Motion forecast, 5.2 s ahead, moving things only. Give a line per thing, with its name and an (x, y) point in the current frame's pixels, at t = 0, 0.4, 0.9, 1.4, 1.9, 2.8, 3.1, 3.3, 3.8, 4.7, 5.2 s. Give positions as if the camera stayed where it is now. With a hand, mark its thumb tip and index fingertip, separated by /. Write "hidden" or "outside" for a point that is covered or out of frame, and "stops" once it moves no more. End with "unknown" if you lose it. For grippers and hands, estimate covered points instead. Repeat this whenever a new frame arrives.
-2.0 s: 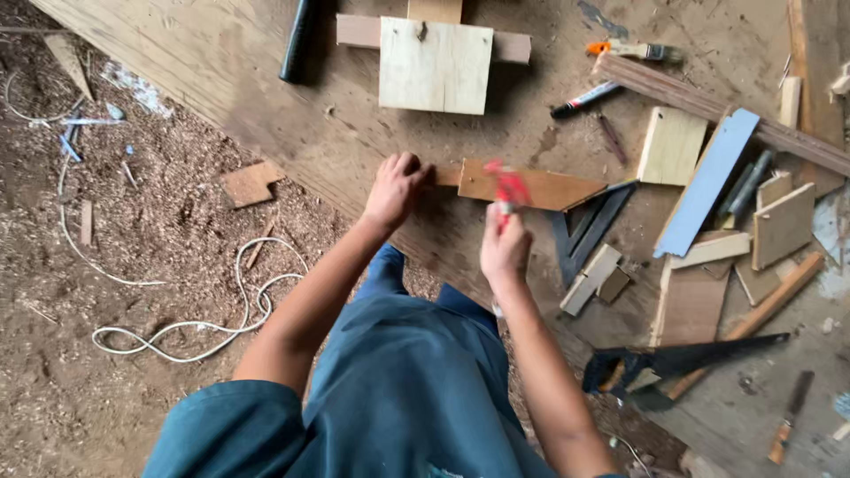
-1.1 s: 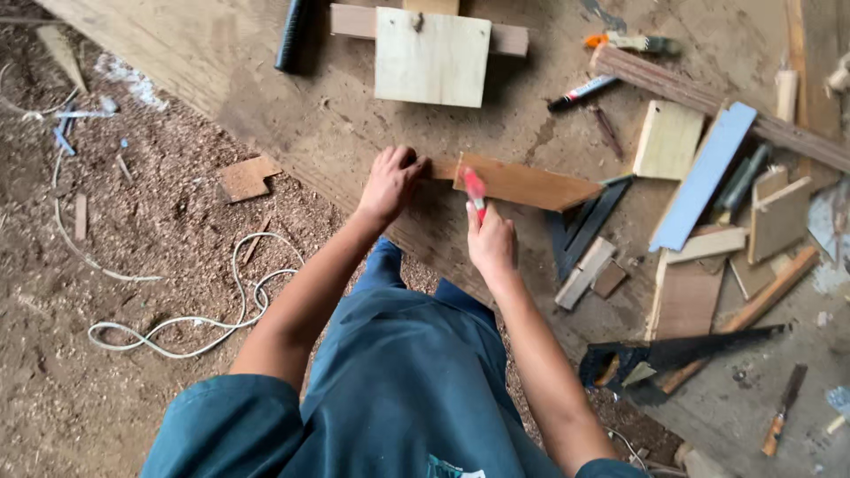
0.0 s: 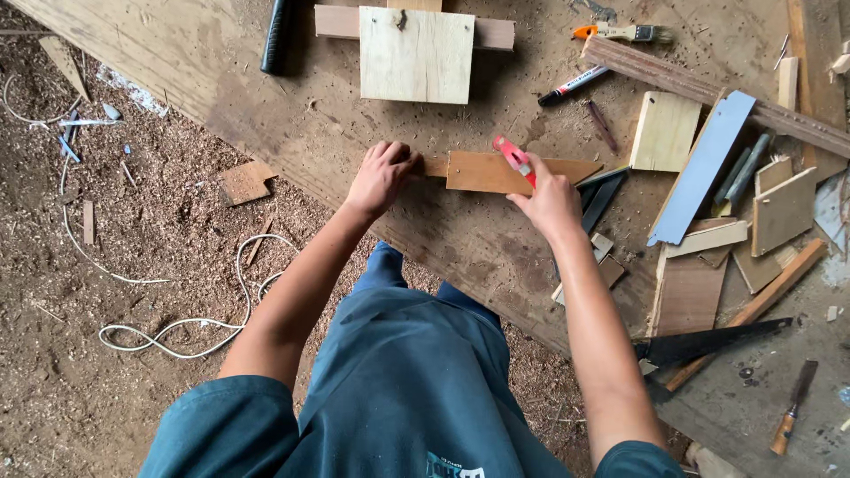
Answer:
red claw hammer: (531, 179) (547, 194) (497, 215) (535, 210) (565, 242) (578, 255) (578, 255) (578, 255) (578, 255) (578, 255) (535, 234)
knife-shaped wooden piece with handle: (502, 173) (496, 175) (504, 183) (490, 176) (504, 133) (548, 164) (554, 167) (553, 166) (559, 142) (476, 166) (478, 143)
left hand: (413, 181)/(419, 157) (411, 177)/(418, 152) (414, 179)/(419, 154) (416, 179)/(411, 168) (420, 175)/(416, 163) (449, 185)/(448, 159) (449, 182)/(448, 157) (449, 184)/(445, 160) (459, 177)/(465, 166) (455, 186)/(451, 197) (454, 182)/(452, 178)
right hand: (509, 202)/(530, 157) (534, 205)/(534, 186) (486, 207)/(494, 200) (504, 204)/(537, 162) (528, 210)/(543, 222) (510, 163)/(506, 159) (516, 161)/(510, 156) (513, 160)/(510, 155) (528, 164)/(521, 149) (497, 217)/(487, 213) (483, 228)/(508, 239)

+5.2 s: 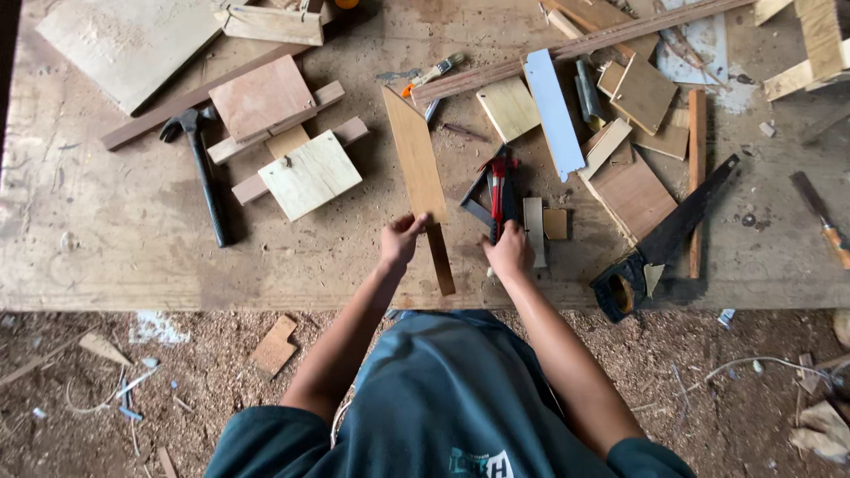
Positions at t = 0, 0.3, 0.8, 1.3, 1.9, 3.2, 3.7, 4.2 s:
red claw hammer: (497, 210) (513, 200) (576, 173) (589, 191) stops
knife-shaped wooden piece with handle: (421, 179) (435, 164) (455, 169) (449, 175) (419, 165) stops
small dark metal file: (465, 133) (465, 133) (465, 133) (465, 133) (465, 133) hidden (453, 130) (470, 181)
left hand: (425, 217)/(425, 217) (434, 208)/(431, 209) (454, 210)/(452, 207) (444, 205)/(441, 208) (508, 201)/(526, 164) (514, 214)/(513, 214) (428, 204)/(418, 210) (432, 207)/(413, 218)
right hand: (478, 239)/(505, 234) (489, 225)/(504, 217) (544, 196)/(555, 198) (509, 224)/(516, 220) (504, 211)/(488, 182) (519, 233)/(517, 227) (449, 157)/(450, 146) (470, 201)/(473, 198)

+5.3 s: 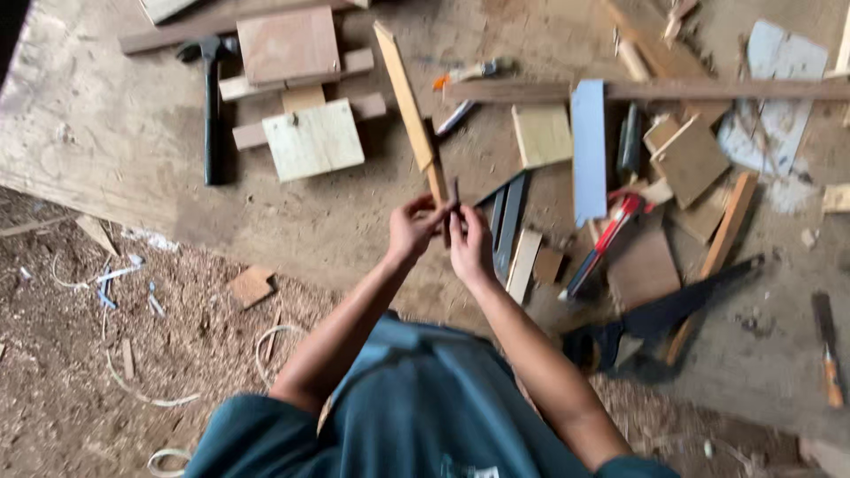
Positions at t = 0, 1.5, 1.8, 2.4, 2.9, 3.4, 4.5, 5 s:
knife-shaped wooden piece with handle: (414, 126) (425, 145) (414, 137) (444, 128) (460, 121) (478, 121) (486, 120) (488, 122)
small dark metal file: (456, 199) (438, 212) (447, 209) (425, 201) (442, 177) (449, 170) (429, 213) (424, 218)
left hand: (448, 203)/(441, 194) (430, 231)/(405, 224) (421, 222)/(417, 220) (424, 216)/(422, 211) (426, 217)/(428, 210) (430, 225)/(427, 207) (433, 233)/(429, 217) (433, 235)/(427, 217)
right hand: (452, 211)/(454, 204) (443, 221)/(449, 209) (451, 220)/(456, 209) (442, 218)/(429, 194) (456, 202)/(444, 179) (461, 197)/(448, 172) (454, 231)/(435, 206) (444, 228)/(430, 205)

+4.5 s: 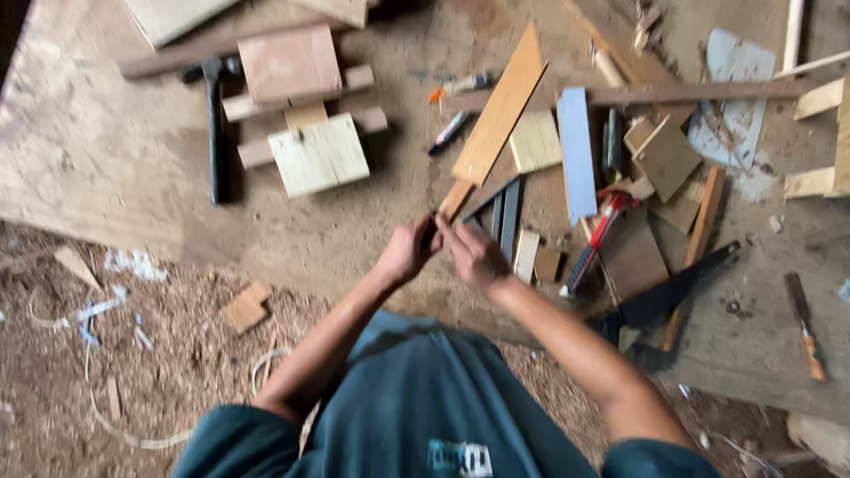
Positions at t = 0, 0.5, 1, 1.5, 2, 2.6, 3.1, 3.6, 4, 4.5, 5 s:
knife-shaped wooden piece with handle: (489, 135) (492, 136) (497, 139) (502, 143) (510, 175) (492, 194) (475, 193) (470, 199) (482, 214) (449, 204) (449, 211)
small dark metal file: (442, 219) (440, 221) (442, 220) (439, 220) (432, 223) (456, 228) (464, 238) (476, 205) (481, 209) (460, 193) (477, 212)
left hand: (442, 239)/(437, 225) (444, 240)/(437, 224) (443, 243)/(437, 230) (439, 244)/(437, 218) (430, 254)/(431, 224) (416, 255)/(417, 229) (414, 225)/(412, 200) (449, 210)/(437, 190) (471, 209)/(461, 185) (462, 220)/(439, 184) (455, 230)/(434, 195)
right hand: (463, 236)/(447, 213) (455, 233)/(446, 210) (456, 243)/(446, 217) (457, 239)/(446, 217) (452, 242)/(445, 215) (454, 248)/(451, 228) (461, 243)/(468, 224) (474, 219)/(484, 190) (479, 227)/(482, 198) (470, 234)/(470, 202) (474, 229)/(482, 197)

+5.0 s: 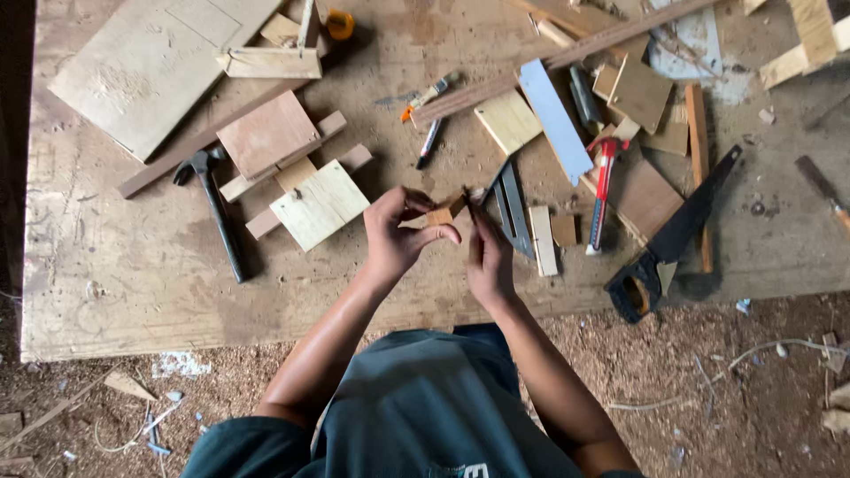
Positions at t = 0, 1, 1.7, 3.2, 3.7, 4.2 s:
knife-shaped wooden piece with handle: (444, 212) (458, 196) (472, 199) stops
left hand: (454, 228)/(425, 203) (465, 216)/(449, 175) (473, 212)/(463, 181) (471, 203)/(470, 176) stops
right hand: (473, 222)/(470, 191) (480, 222)/(473, 197) (484, 234)/(488, 205) (486, 223)/(487, 191) (480, 232)/(489, 200) (484, 224)/(490, 193)

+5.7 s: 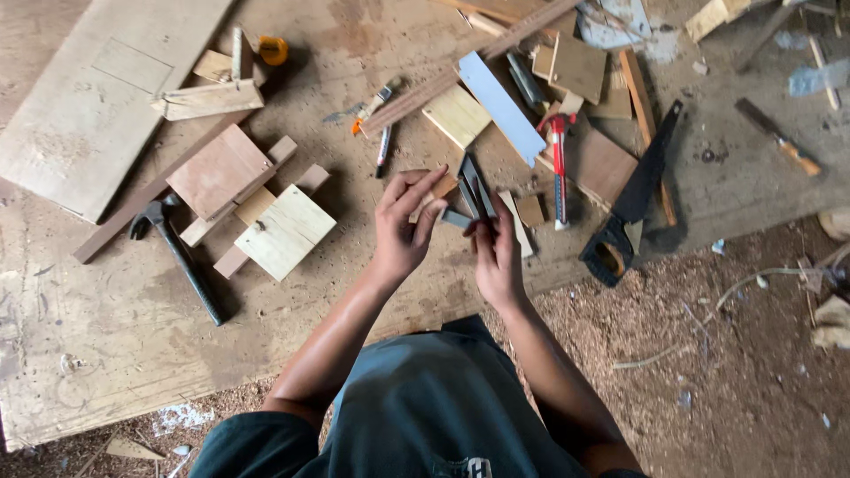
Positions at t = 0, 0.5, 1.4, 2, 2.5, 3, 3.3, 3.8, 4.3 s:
knife-shaped wooden piece with handle: (444, 187) (460, 190) (492, 190) (486, 181) (489, 168) (487, 171) (493, 176) (489, 173) (492, 164)
small dark metal file: (473, 223) (469, 191) (494, 206) (492, 194) (498, 167) (493, 191) (492, 174) (487, 194) (488, 165)
left hand: (445, 201)/(441, 168) (454, 200)/(454, 175) (483, 190)/(485, 167) (477, 186)/(481, 163) (481, 185)/(481, 162) (475, 184)/(478, 158) (486, 183)/(486, 158) stops
right hand: (480, 228)/(488, 195) (471, 224)/(468, 191) (497, 215)/(492, 183) (497, 209)/(495, 182) (499, 202)/(495, 167) (497, 206)/(491, 171) (499, 206)/(498, 174) (489, 207)/(488, 177) (494, 209)/(493, 180)

